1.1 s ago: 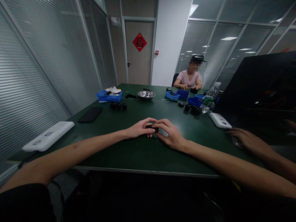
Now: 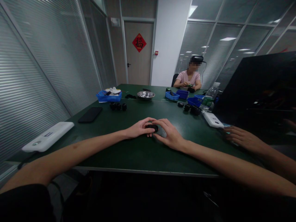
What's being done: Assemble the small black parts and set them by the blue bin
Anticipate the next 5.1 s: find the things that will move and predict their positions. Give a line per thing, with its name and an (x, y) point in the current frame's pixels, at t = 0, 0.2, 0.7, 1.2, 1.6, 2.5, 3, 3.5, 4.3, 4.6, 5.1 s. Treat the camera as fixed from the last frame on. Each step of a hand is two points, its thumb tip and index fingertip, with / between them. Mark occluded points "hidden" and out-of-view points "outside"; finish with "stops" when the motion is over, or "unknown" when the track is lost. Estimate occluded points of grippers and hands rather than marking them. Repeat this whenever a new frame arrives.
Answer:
left hand: (155, 131)/(158, 122) (155, 131)/(158, 123) (155, 132)/(158, 123) (155, 133)/(158, 123) (155, 131)/(158, 122) (155, 130)/(158, 122) (155, 130)/(158, 122) (155, 130)/(158, 123) (153, 127)/(153, 122) (153, 130)/(154, 124) (152, 133)/(151, 121)
right hand: (156, 134)/(152, 126) (156, 134)/(153, 127) (157, 134)/(151, 126) (157, 134)/(153, 127) (155, 134)/(153, 126) (155, 133)/(153, 125) (156, 133)/(153, 126) (156, 133)/(153, 126) (158, 131)/(158, 124) stops

